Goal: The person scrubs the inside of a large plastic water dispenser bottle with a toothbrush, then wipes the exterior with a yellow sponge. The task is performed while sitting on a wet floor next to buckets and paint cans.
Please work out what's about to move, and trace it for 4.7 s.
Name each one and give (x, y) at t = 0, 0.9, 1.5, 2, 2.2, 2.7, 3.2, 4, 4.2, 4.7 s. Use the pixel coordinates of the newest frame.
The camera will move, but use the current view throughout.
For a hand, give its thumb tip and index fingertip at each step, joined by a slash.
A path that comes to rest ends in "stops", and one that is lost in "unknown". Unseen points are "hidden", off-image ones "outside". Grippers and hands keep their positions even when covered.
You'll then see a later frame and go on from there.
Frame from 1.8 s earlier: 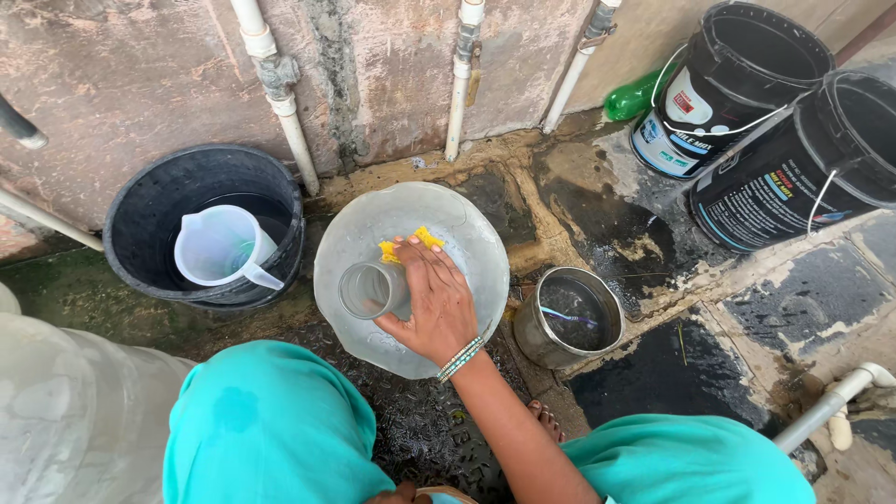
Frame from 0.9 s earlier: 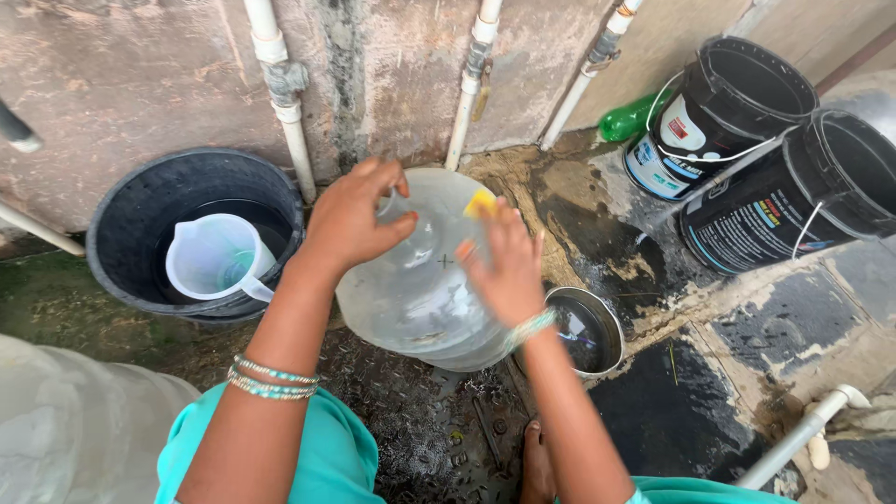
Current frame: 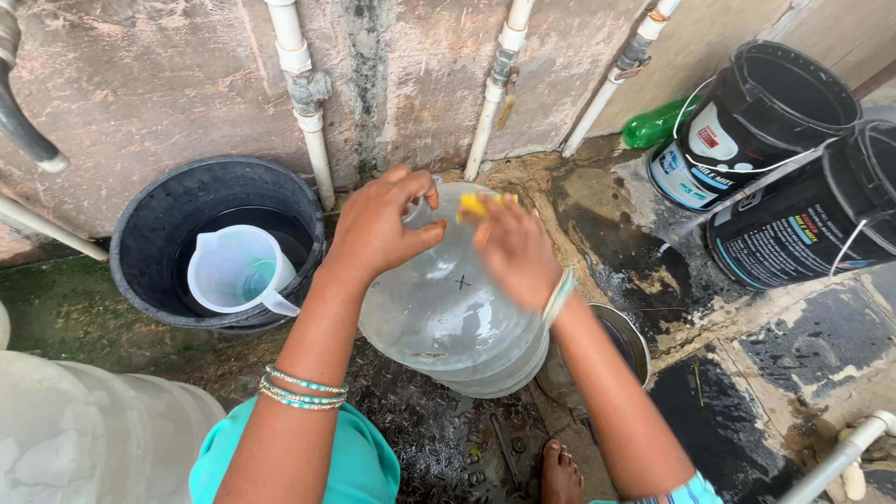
large clear plastic water bottle: (451, 291) (430, 284) (412, 286) (406, 284) (404, 287) (400, 285) (399, 283) stops
yellow sponge: (475, 207) (483, 254) (480, 273) (526, 300) (470, 238) (534, 311) (524, 333) (589, 342) (579, 340) (485, 272)
left hand: (441, 231)/(426, 208) (406, 225)/(394, 206) (338, 204)/(327, 198) (329, 216)/(318, 208) (325, 216)/(314, 207) (314, 212)/(304, 206) (315, 208)/(305, 200) (312, 206)/(298, 200) (305, 208)/(291, 201) (306, 202)/(297, 197)
right hand: (473, 224)/(469, 206) (476, 330)/(487, 264) (501, 341)/(485, 275) (547, 286)/(528, 291) (506, 269)/(477, 237) (555, 300)/(537, 308) (523, 338)/(533, 321) (587, 344)/(595, 329) (576, 338)/(586, 329) (484, 292)/(488, 276)

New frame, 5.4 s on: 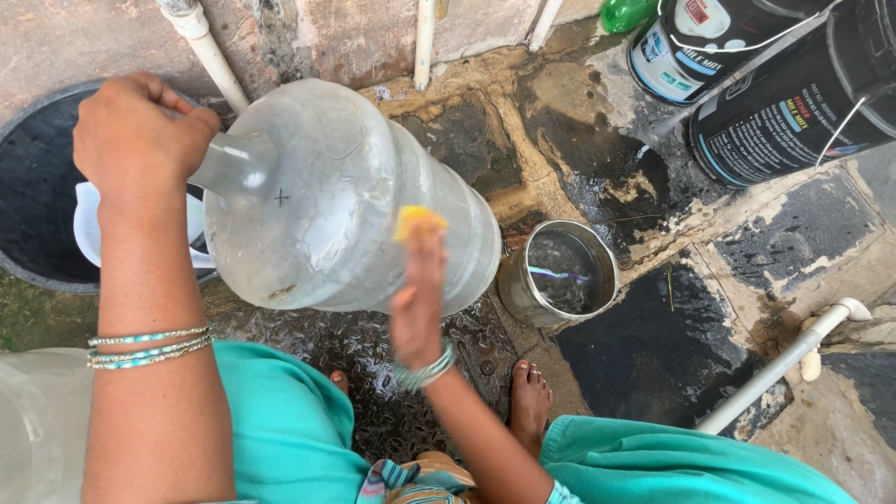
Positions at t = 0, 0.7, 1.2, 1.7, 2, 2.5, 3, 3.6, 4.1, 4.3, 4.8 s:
large clear plastic water bottle: (346, 200) (351, 205) (357, 208) (363, 205) (367, 198) (381, 204) (388, 200) (398, 203) (394, 191) (384, 190) (366, 188)
yellow sponge: (419, 223) (465, 227) (488, 230) (497, 235) (393, 222) (416, 166) (400, 92) (399, 98) (461, 183) (496, 196) (466, 220)
left hand: (196, 128)/(187, 122) (205, 126)/(184, 131) (235, 144)/(186, 119) (243, 127)/(191, 113) (255, 108)/(212, 107) (285, 115)/(252, 111) (329, 126)/(305, 88) (366, 123)/(335, 97) (333, 116)/(304, 94) (321, 114)/(289, 94) (268, 117)/(232, 102)
right hand: (411, 294)/(421, 236) (515, 243)/(481, 238) (481, 240)/(495, 225) (481, 245)/(499, 226) (380, 321)/(392, 241) (423, 234)/(417, 162) (392, 117)/(386, 95) (378, 131)/(384, 108) (449, 245)/(463, 182) (514, 210)/(503, 180) (438, 253)/(466, 214)

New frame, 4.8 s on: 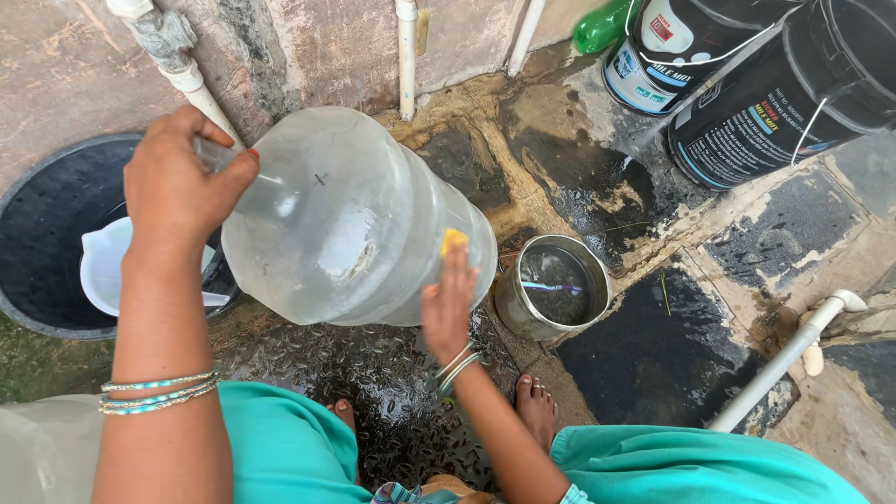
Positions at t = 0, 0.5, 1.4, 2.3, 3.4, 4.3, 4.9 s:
yellow sponge: (454, 244) (552, 270) (459, 240) (413, 269) hidden (408, 160) (404, 225)
left hand: (254, 160)/(219, 149) (253, 160)/(218, 155) (239, 169)/(207, 160) (236, 169)/(202, 157) (229, 155)/(195, 157) (271, 164)/(239, 151) (299, 160)/(268, 145)
right hand: (428, 278)/(454, 238) (552, 273)/(548, 261) (440, 268)/(466, 231) (396, 330)/(431, 270) (512, 256)/(476, 263) (425, 193)/(418, 145) (384, 299)/(383, 228)

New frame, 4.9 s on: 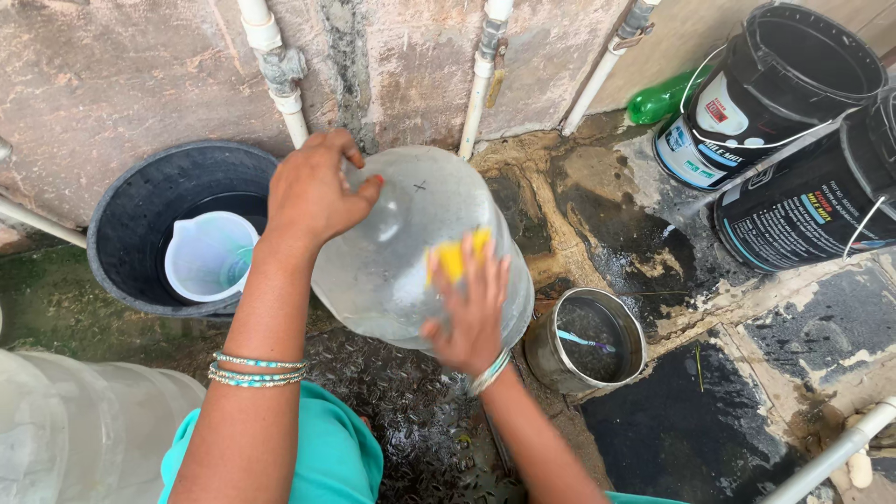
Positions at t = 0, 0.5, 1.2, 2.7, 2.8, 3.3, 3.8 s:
large clear plastic water bottle: (417, 249) (430, 254) (435, 240) (412, 223) (411, 222) (415, 221) (406, 229)
yellow sponge: (458, 256) (416, 267) (420, 306) (454, 303) (456, 299) (452, 211) (502, 236)
left hand: (375, 183)/(351, 167) (403, 189)/(374, 158) (443, 197)/(426, 171) (409, 172)/(382, 150) (409, 170)/(381, 147) (419, 168)/(390, 149) (387, 186)/(364, 161)
right hand: (428, 322)/(438, 256) (366, 366)/(384, 271) (384, 370)/(392, 311) (418, 354)/(435, 305) (418, 352)/(440, 303) (391, 278)/(427, 210) (488, 283)/(502, 243)

